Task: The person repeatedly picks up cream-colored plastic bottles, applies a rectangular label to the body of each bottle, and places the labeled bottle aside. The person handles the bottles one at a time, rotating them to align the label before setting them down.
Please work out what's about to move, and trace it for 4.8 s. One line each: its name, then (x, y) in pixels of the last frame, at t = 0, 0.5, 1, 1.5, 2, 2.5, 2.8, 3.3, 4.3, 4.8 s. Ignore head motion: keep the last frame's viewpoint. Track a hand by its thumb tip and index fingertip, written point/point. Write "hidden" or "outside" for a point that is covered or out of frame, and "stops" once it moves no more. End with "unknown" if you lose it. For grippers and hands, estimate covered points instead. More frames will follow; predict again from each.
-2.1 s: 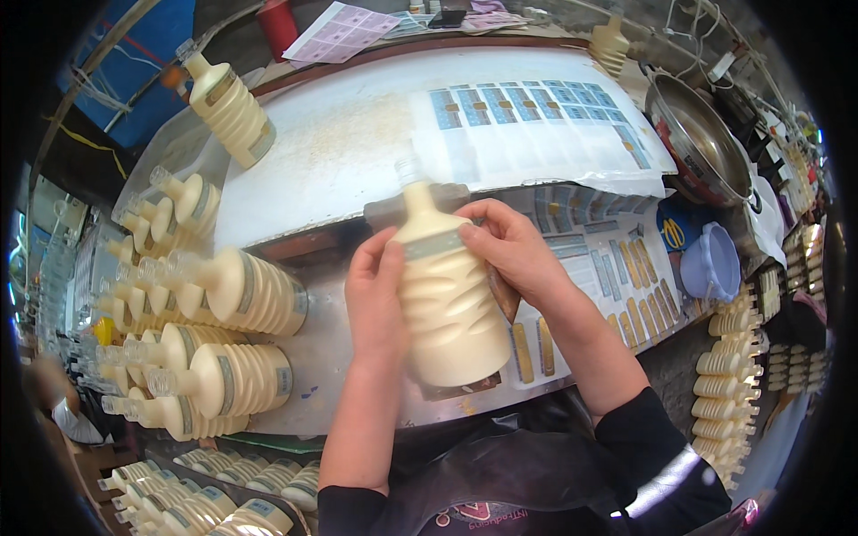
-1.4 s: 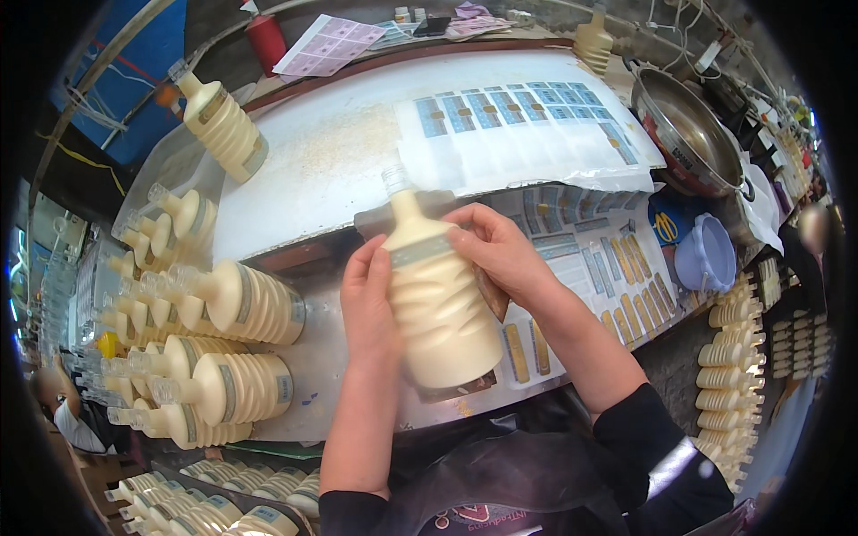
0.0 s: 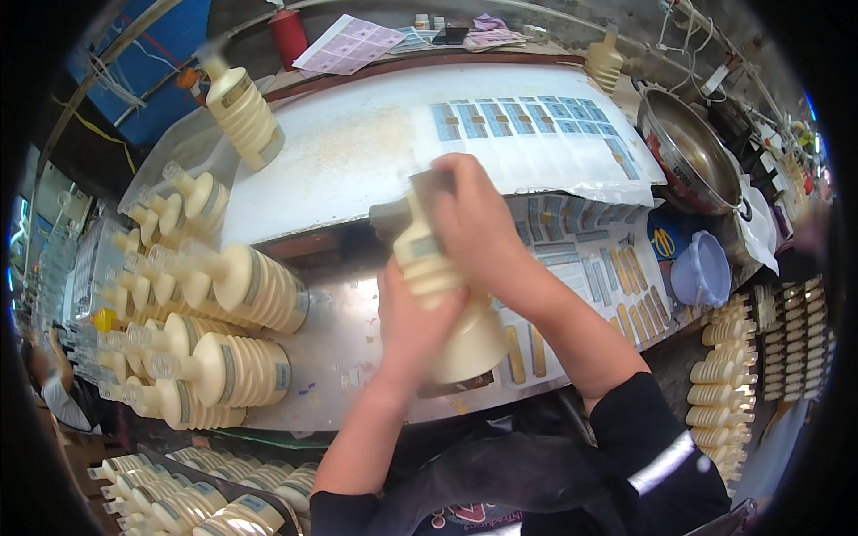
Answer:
cream ribbed bottle: (444, 291) (443, 293) (447, 289) (441, 287) (445, 286) (444, 285) (437, 283) (436, 281) (423, 286) (424, 282)
brown flat scraper: (433, 194) (401, 193) (464, 192) (466, 193) (468, 191) (471, 189) (465, 187) (471, 206) (635, 312) (582, 322)
gray-blue strip label: (425, 247) (431, 245) (437, 244) (429, 243) (431, 243) (433, 243) (429, 243) (431, 243) (409, 241) (410, 237)
left hand: (461, 288)/(410, 249) (481, 280)/(416, 241) (402, 240)/(402, 234) (383, 252)/(397, 239) (382, 245)/(402, 231) (394, 253)/(391, 242) (446, 309)/(392, 254) (449, 346)/(391, 300) (424, 353)/(377, 304) (423, 348)/(375, 301)
right hand: (446, 191)/(442, 166) (419, 203)/(412, 175) (472, 198)/(469, 171) (474, 193)/(473, 168) (378, 199)/(384, 200) (473, 199)/(475, 172) (472, 198)/(474, 171) (490, 202)/(480, 184) (635, 264)/(634, 255) (573, 282)/(571, 263)

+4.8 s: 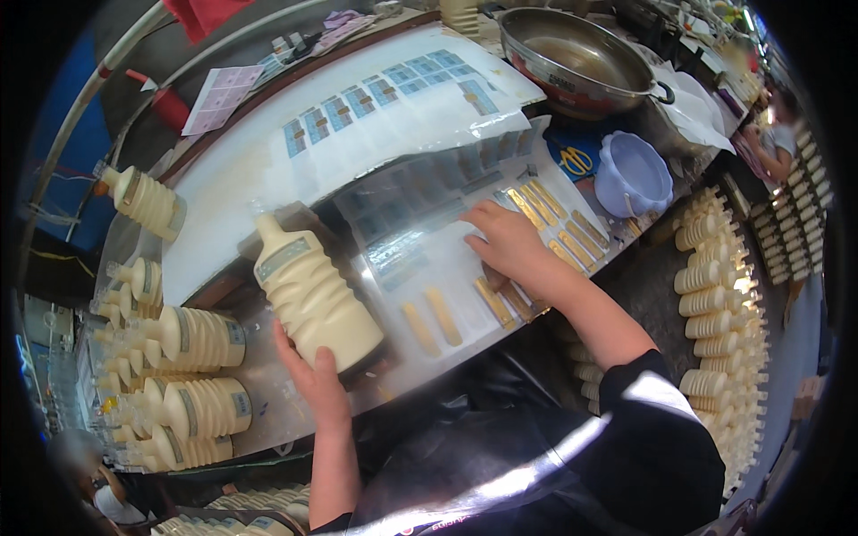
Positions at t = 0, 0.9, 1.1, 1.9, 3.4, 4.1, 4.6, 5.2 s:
brown flat scraper: (495, 276) hidden hidden (407, 380) (406, 370) (413, 367) stops
blue rectangular label: hidden hidden hidden (349, 356) (344, 338) (346, 343) (349, 344) (355, 343)
right hand: (470, 239)/(462, 221) (362, 220)/(364, 221) (371, 217)/(371, 217) (353, 340)/(338, 314) (348, 343)/(365, 306) (352, 334)/(367, 306) (351, 330)/(369, 302) (350, 318)/(373, 293)

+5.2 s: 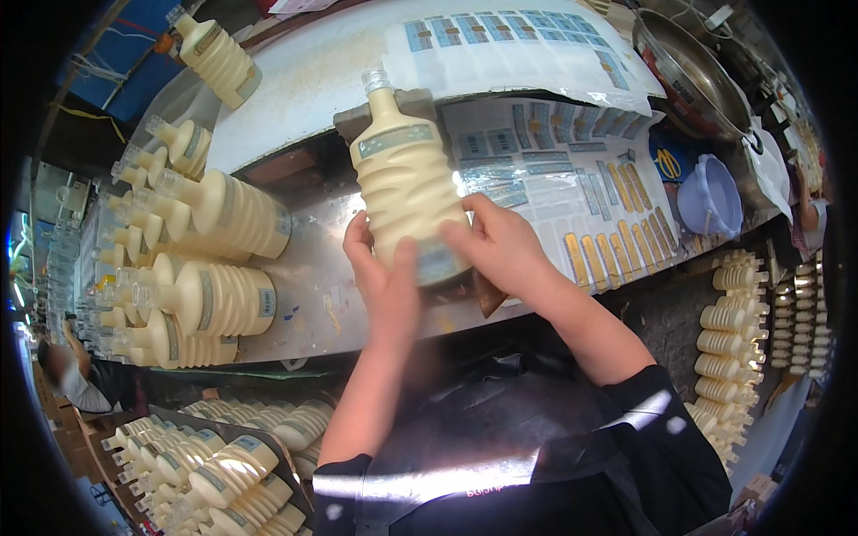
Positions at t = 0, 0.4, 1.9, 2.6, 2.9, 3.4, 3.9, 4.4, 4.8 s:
brown flat scraper: (489, 295) (485, 300) (492, 311) (491, 300) (502, 301) (502, 281) (414, 251) (421, 239) (449, 230)
left hand: (403, 241)/(362, 214) (409, 241)/(361, 214) (417, 250)/(364, 217) (427, 259)/(364, 217) (383, 258)/(362, 222) (420, 266)/(365, 224) (400, 272)/(372, 237) (413, 250)/(364, 224) (403, 240)/(367, 220)
right hand: (442, 229)/(462, 213) (436, 248)/(454, 213) (439, 265)/(454, 213) (447, 234)/(457, 224) (456, 235)/(455, 217) (468, 229)/(465, 200) (440, 284)/(418, 270) (441, 248)/(441, 212) (473, 244)/(469, 230)

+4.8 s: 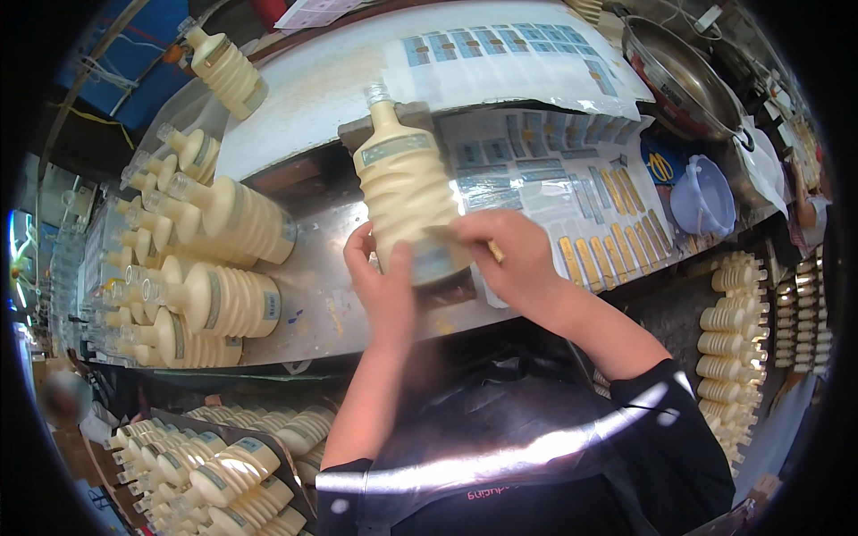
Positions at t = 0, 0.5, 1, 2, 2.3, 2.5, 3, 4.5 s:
cream ribbed bottle: (408, 192) (410, 192) (410, 192) (406, 190) (405, 194) (398, 193) (387, 194) (407, 190)
brown flat scraper: (446, 233) (400, 292) (454, 222) (447, 209) (425, 279) (435, 243) (442, 261) hidden
left hand: (404, 244)/(370, 226) (371, 252)/(374, 237) (377, 263)/(373, 240) (410, 241)/(363, 215) (421, 277)/(383, 234) (412, 274)/(377, 240) (402, 276)/(372, 246) (436, 292)/(411, 258)
right hand: (470, 247)/(465, 232) (429, 303)/(423, 300) (462, 248)/(453, 233) (462, 219)/(458, 187) (452, 286)/(441, 275) (446, 277)/(439, 266) (469, 261)/(454, 238) (535, 306)/(532, 290)

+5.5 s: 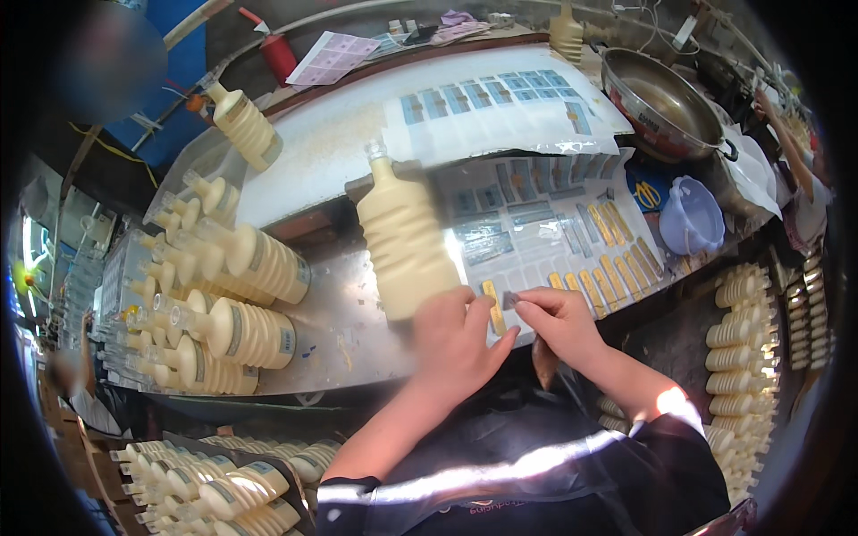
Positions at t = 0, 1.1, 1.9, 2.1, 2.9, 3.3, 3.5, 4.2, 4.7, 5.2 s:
brown flat scraper: (543, 362) (450, 250) (450, 246) (450, 246) (452, 253) (455, 252) (457, 250) (455, 252) (434, 218) (444, 239)
gold strip label: (503, 303) (389, 202) (391, 199) (392, 198) (396, 206) (397, 206) (399, 205) (398, 205) (398, 201) (391, 209)
left hand: (501, 325)/(492, 309) (370, 218)/(367, 222) (379, 205)/(366, 200) (380, 205)/(367, 199) (369, 204)/(373, 203) (369, 204)/(375, 202) (368, 204)/(376, 202) (369, 203)/(376, 202) (362, 203)/(375, 202) (352, 203)/(377, 203)
right hand: (519, 312)/(510, 305) (417, 197)/(425, 206) (414, 194)/(424, 205) (414, 195)/(424, 204) (411, 199)/(414, 200) (413, 196)/(411, 197) (418, 192)/(413, 194) (414, 195)/(411, 199) (435, 191)/(430, 179) (412, 191)/(417, 196)

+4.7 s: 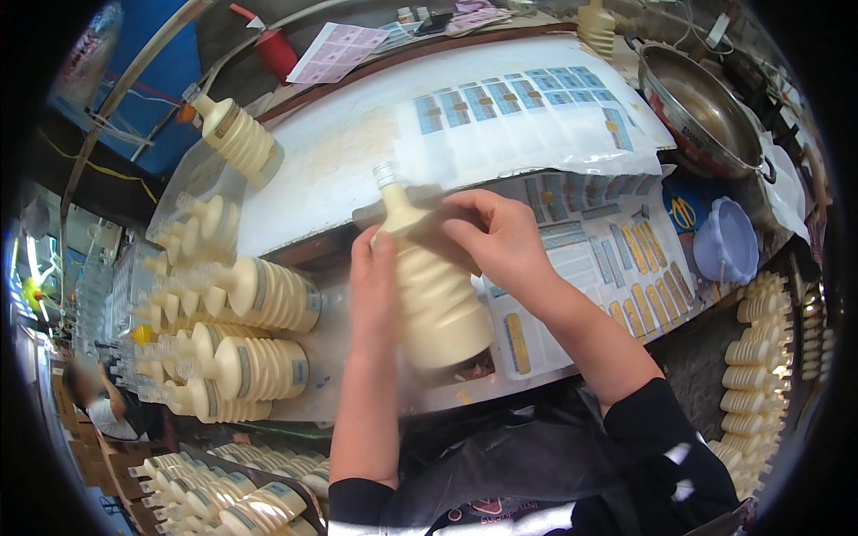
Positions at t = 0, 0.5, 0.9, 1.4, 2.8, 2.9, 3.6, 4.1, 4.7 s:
brown flat scraper: (456, 251) (467, 270) (477, 270) (479, 268) (476, 273) (473, 272) (388, 263) (421, 229) (456, 193)
left hand: (373, 232)/(388, 225) (361, 233)/(390, 228) (375, 235)/(391, 229) (384, 232)/(391, 227) (376, 232)/(388, 231) (371, 231)/(389, 228) (370, 238)/(386, 230) (353, 248)/(389, 228) (374, 240)/(380, 227)
right hand: (456, 219)/(450, 203) (430, 217)/(435, 218) (432, 216)/(436, 216) (435, 214)/(438, 216) (433, 219)/(438, 218) (433, 217)/(438, 219) (425, 267)/(404, 260) (383, 288)/(367, 279) (457, 189)/(471, 166)

